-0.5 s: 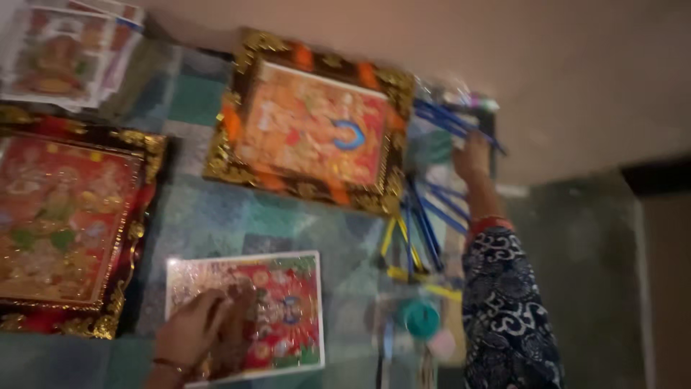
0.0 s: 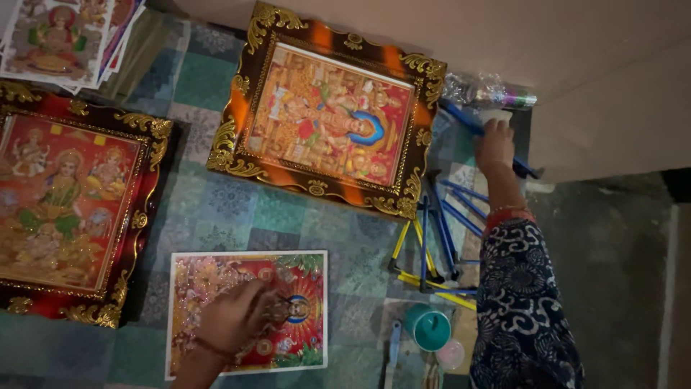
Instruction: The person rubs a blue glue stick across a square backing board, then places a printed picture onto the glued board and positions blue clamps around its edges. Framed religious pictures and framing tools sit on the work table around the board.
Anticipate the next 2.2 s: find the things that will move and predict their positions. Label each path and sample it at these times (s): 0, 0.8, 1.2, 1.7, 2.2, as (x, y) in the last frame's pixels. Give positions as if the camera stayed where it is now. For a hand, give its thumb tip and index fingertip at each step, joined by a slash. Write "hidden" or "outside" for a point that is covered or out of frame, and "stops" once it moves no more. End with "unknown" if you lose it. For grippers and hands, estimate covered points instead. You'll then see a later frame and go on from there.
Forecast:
long blue clamp strip: (488, 138) (353, 223) (255, 262) (170, 304) (170, 305)
blue clamp strip with black corner ends: hidden hidden (327, 277) (360, 268) (357, 274)
left hand: (266, 297)/(263, 283) (352, 238)/(358, 223) (255, 245)/(259, 243) (176, 289)/(182, 290) (186, 301)/(171, 294)
right hand: (474, 135)/(489, 116) (375, 271)/(371, 258) (332, 282)/(332, 268) (349, 260)/(349, 247) (353, 269)/(363, 261)

